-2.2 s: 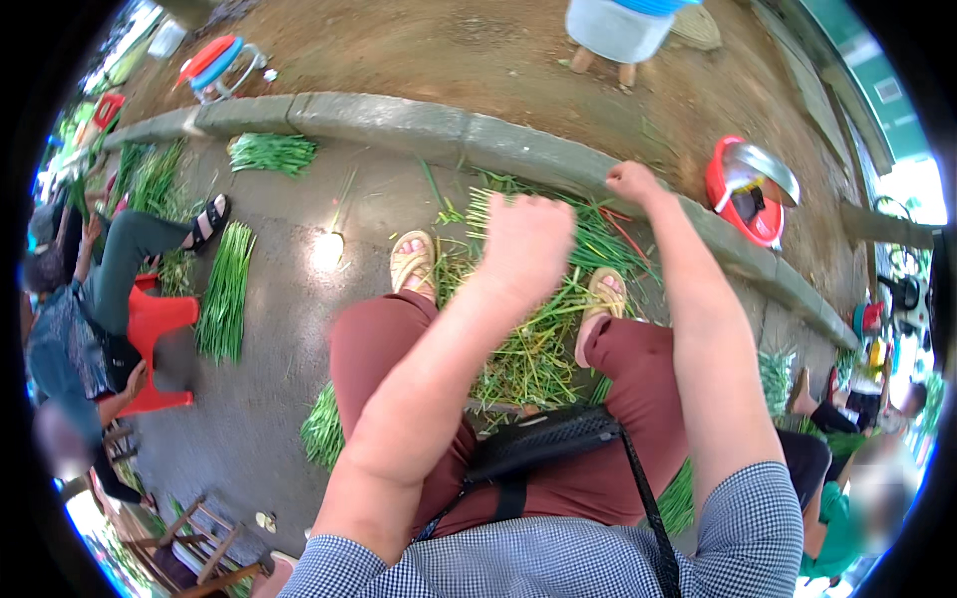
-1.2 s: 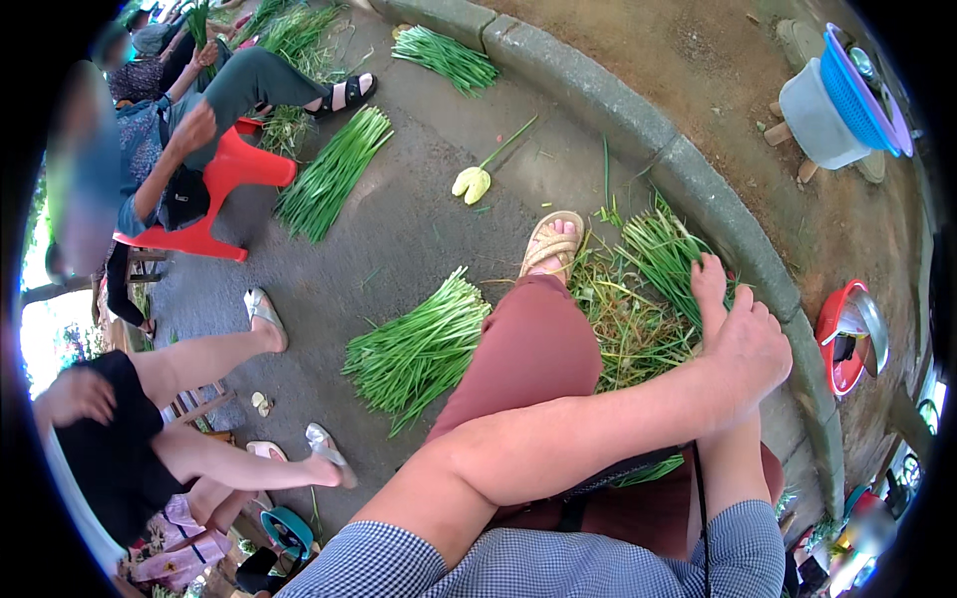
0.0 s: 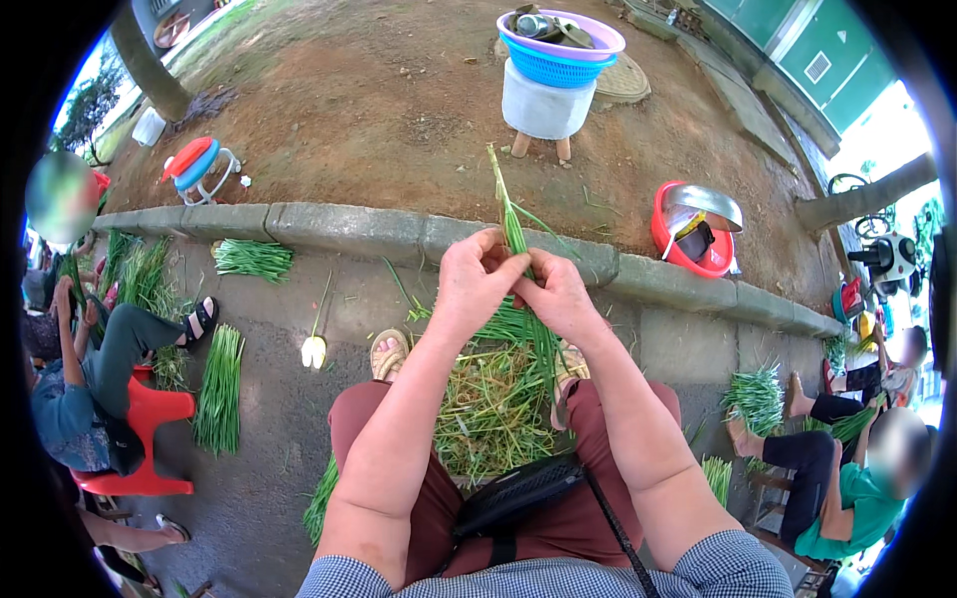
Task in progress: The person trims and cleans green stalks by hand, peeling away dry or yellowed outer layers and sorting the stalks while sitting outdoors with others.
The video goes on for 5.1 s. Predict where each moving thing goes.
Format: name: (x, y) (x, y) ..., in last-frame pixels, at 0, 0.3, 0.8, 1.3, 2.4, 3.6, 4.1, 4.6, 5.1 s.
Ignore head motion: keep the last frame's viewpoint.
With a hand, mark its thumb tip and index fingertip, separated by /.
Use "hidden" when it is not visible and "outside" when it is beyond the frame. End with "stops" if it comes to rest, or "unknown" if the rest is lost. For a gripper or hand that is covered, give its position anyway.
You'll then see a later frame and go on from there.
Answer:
long green leafy stalk with pale base: (519, 251) (515, 251) (543, 244) (605, 203) (492, 245) (550, 228) (497, 251) (510, 252) (529, 252)
thin green leafy stalk: hidden hidden (474, 287) (445, 265) hidden hidden hidden hidden hidden
left hand: (525, 261)/(519, 245) (515, 252)/(509, 250) (465, 222)/(472, 220) (386, 227)/(389, 226) (456, 219)/(453, 217) (457, 286)/(450, 280) (469, 225)/(468, 239) (466, 233)/(480, 237) (444, 224)/(452, 228)
right hand: (510, 275)/(507, 269) (509, 272)/(504, 265) (535, 237)/(527, 243) (599, 204)/(588, 211) (495, 261)/(492, 247) (555, 222)/(539, 216) (512, 254)/(500, 245) (522, 247)/(507, 249) (532, 241)/(516, 242)

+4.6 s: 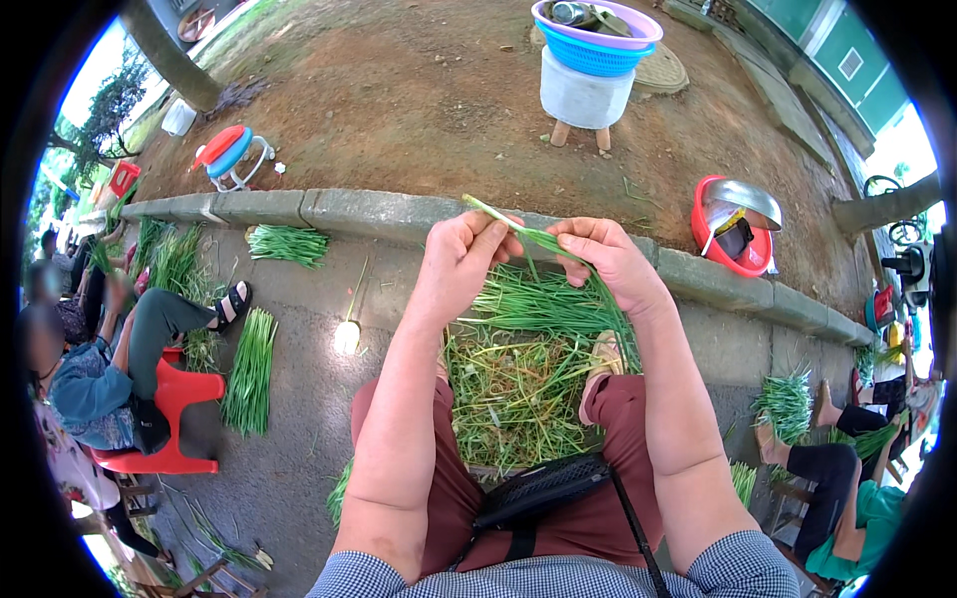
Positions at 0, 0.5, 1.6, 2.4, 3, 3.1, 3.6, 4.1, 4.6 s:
long green leafy stalk with pale base: (550, 244) (569, 244) (577, 239) (553, 243) (539, 253) (564, 244) (647, 215) (651, 237) (659, 244)
left hand: (505, 223)/(519, 227) (483, 213)/(491, 217) (439, 203)/(433, 207) (503, 214)/(512, 223) (481, 209)/(486, 219) (431, 198)/(437, 204) (514, 290)/(506, 256) (508, 241)/(519, 250) (532, 293)/(528, 307)
right hand: (563, 239)/(547, 240) (573, 233)/(556, 233) (590, 230)/(571, 230) (566, 247)/(555, 238) (526, 256)/(530, 261) (545, 244)/(548, 258) (668, 168)/(659, 168) (679, 163)/(660, 170) (716, 171)/(697, 176)

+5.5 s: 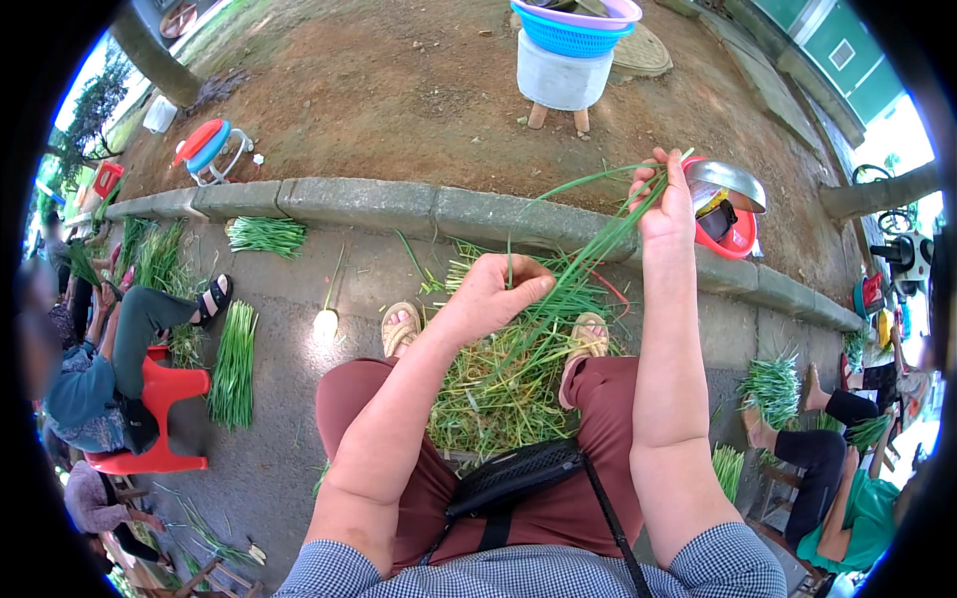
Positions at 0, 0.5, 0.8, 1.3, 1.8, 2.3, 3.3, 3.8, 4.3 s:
long green leafy stalk with pale base: (622, 221) (619, 222) (630, 219) (633, 220) (606, 212) (577, 214) (609, 221) (613, 218) (601, 219)
left hand: (548, 279)/(548, 282) (516, 272)/(520, 283) (476, 254)/(484, 263) (442, 233)/(444, 226) (512, 260)/(511, 234) (525, 263)/(532, 267) (493, 276)/(494, 282) (479, 252)/(478, 256) (431, 229)/(429, 244)
right hand: (679, 150)/(659, 153) (690, 150)/(671, 153) (712, 162)/(693, 161) (712, 165)/(692, 162) (656, 145)/(636, 150) (608, 145)/(588, 156) (695, 156)/(677, 158) (695, 161)/(676, 162) (676, 167)/(656, 168)

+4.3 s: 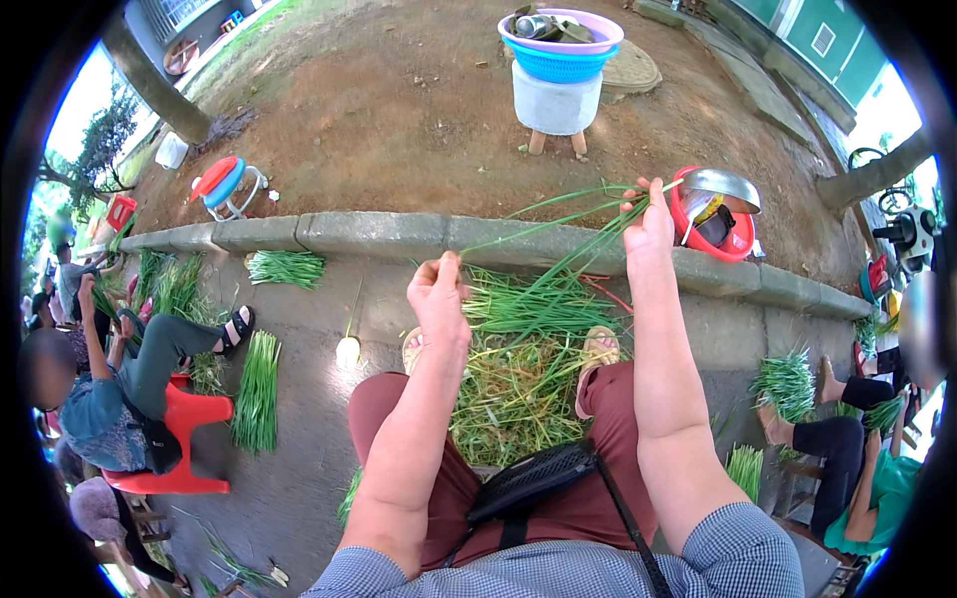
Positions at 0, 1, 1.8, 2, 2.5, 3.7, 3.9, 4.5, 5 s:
long green leafy stalk with pale base: (598, 233) (606, 313) (487, 360) (486, 360) (433, 411) (444, 447) (451, 465) (447, 460) (460, 451)
left hand: (447, 252)/(447, 265) (515, 405)/(512, 398) (494, 393)/(499, 366) (491, 401)/(496, 372) (426, 437)/(441, 428) (435, 461)/(452, 460) (435, 468)/(453, 468) (418, 489)/(436, 487) (439, 466)/(433, 457)
right hand: (664, 179)/(646, 182) (658, 278)/(634, 271) (510, 460)/(494, 451) (537, 442)/(527, 430) (654, 414)/(649, 404) (641, 468)/(631, 475) (627, 414)/(628, 410) (594, 365)/(583, 346) (467, 460)/(456, 442)

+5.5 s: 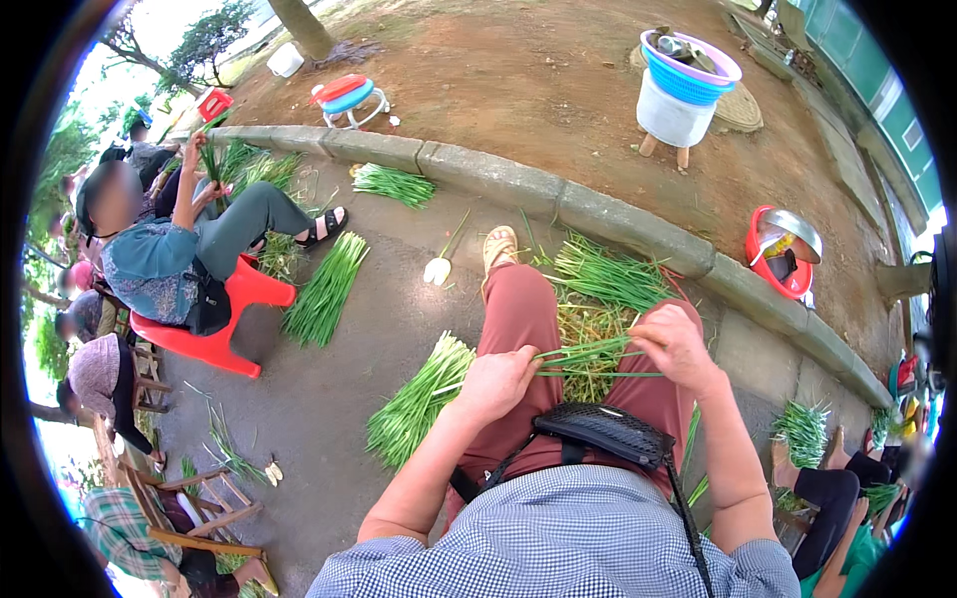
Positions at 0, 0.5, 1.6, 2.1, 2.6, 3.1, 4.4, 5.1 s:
long green leafy stalk with pale base: (565, 359) (571, 359) (580, 369) (575, 363) (549, 346) (501, 293) (584, 360) (600, 362)
left hand: (536, 365)/(529, 359) (532, 364)/(526, 360) (547, 367)/(542, 362) (541, 364)/(536, 360) (514, 340)/(522, 346) (483, 320)/(497, 329) (545, 368)/(546, 374) (557, 380)/(553, 378)
right hand: (638, 345)/(636, 336) (648, 349)/(646, 342) (668, 350)/(672, 346) (674, 346)/(676, 344) (686, 335)/(683, 328) (577, 376)/(568, 357) (707, 359)/(713, 330) (684, 359)/(684, 332)

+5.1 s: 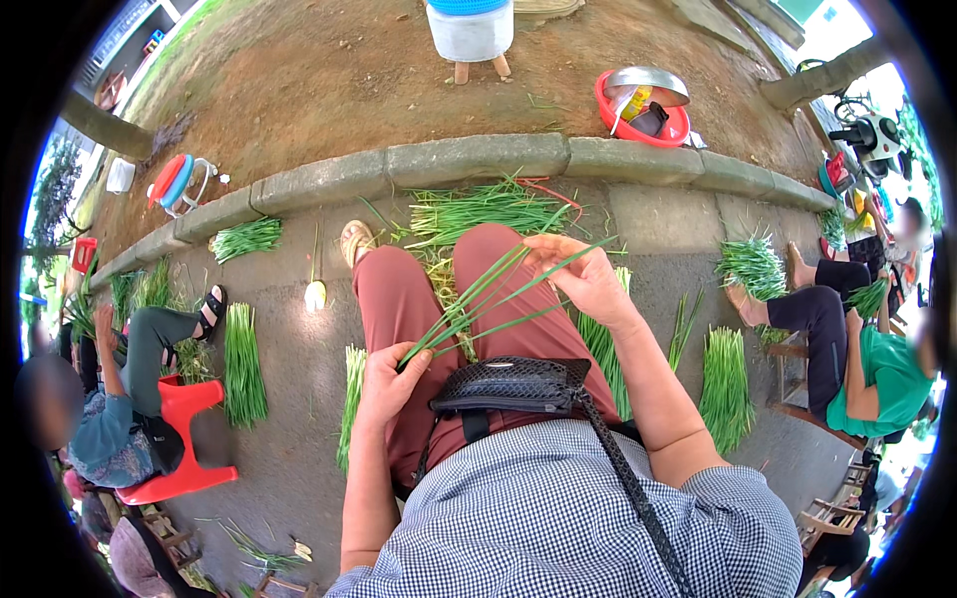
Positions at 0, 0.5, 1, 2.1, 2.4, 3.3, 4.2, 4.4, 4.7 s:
long green leafy stalk with pale base: (456, 318) (458, 322) (457, 331) (461, 338) (458, 340) (458, 326) (453, 323) (446, 320) (444, 321)
left hand: (428, 355)/(428, 354) (428, 355)/(429, 355) (421, 347)/(427, 354) (434, 359)/(429, 352) (434, 358)/(429, 351) (416, 347)/(422, 349) (407, 341)/(422, 349) stops
right hand: (543, 273)/(529, 245) (533, 283)/(535, 273) (542, 268)/(544, 263) (521, 268)/(506, 256) (515, 284)/(513, 277) (584, 193)/(575, 178) (562, 212)/(556, 212) (540, 206)/(532, 193) (495, 203)/(485, 176)

